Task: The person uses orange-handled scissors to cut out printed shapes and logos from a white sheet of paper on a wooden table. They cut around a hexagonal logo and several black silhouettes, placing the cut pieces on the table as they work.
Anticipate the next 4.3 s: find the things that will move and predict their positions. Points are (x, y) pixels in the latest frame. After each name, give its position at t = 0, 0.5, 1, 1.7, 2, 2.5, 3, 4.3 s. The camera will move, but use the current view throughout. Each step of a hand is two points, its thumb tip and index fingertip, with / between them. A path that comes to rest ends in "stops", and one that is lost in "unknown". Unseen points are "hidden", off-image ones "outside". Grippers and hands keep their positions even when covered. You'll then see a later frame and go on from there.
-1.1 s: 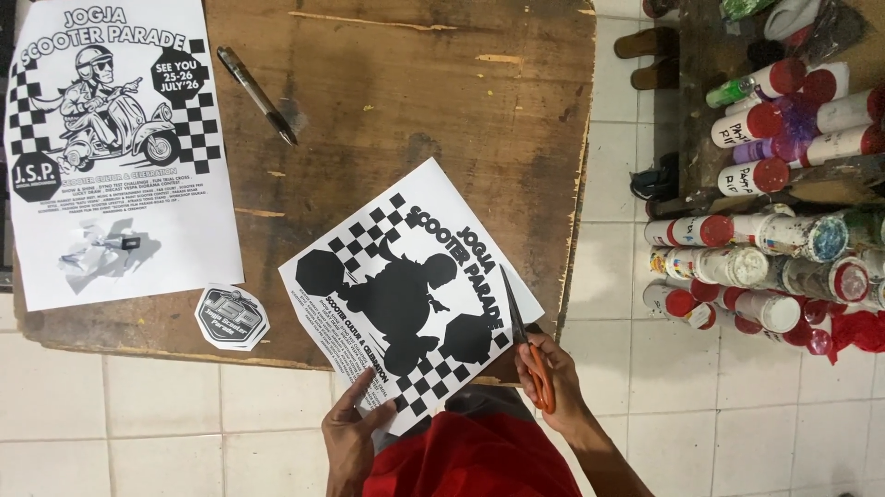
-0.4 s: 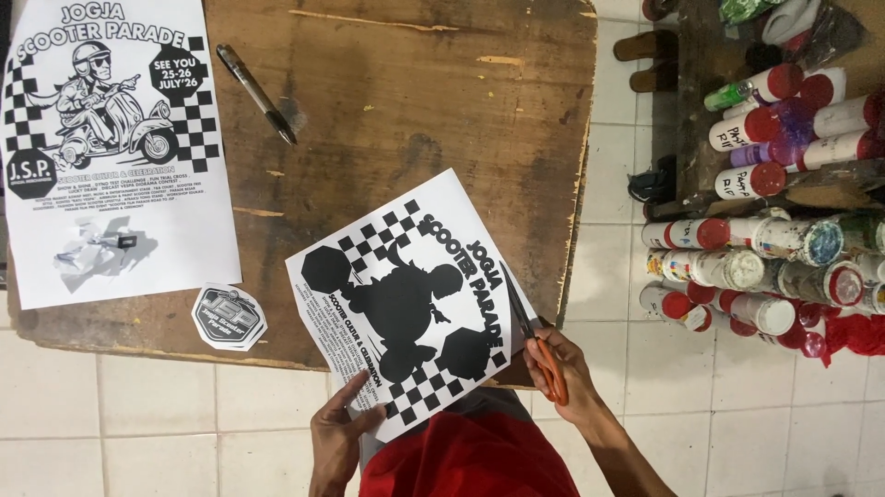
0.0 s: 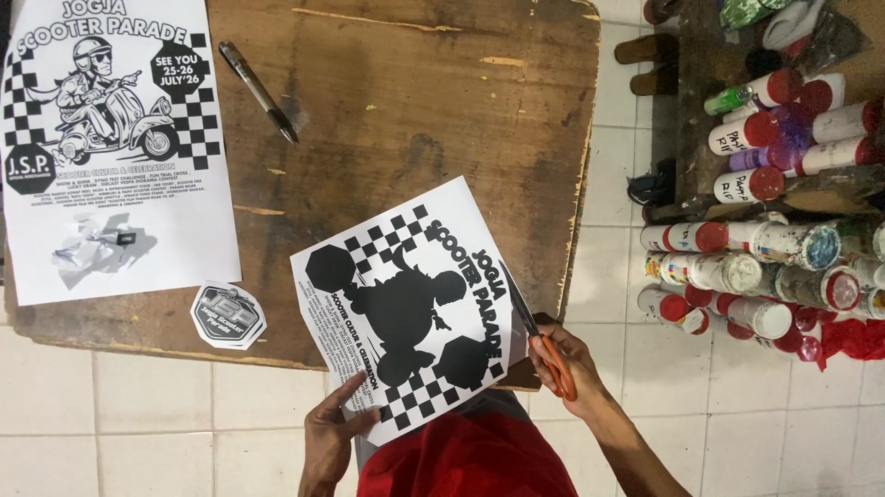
orange-handled scissors: (538, 338) (541, 334) (542, 322) (530, 323) (534, 321) (530, 327) (527, 321) (529, 307)
white sheet with black scooter silhouette print: (402, 305) (405, 312) (407, 308) (402, 300) (406, 302) (406, 313) (410, 320) (417, 331)
left hand: (379, 413)/(362, 374) (376, 416)/(361, 375) (369, 412)/(357, 369) (419, 418)/(400, 398) (443, 398)/(416, 370) (430, 414)/(404, 381) (429, 420)/(408, 386) (429, 434)/(410, 396)
right hand: (534, 343)/(533, 343) (537, 339)/(537, 336) (542, 330)/(544, 326) (529, 324)/(523, 332) (535, 323)/(529, 329) (532, 336)/(535, 337) (526, 332)/(528, 332) (524, 314)/(527, 310)

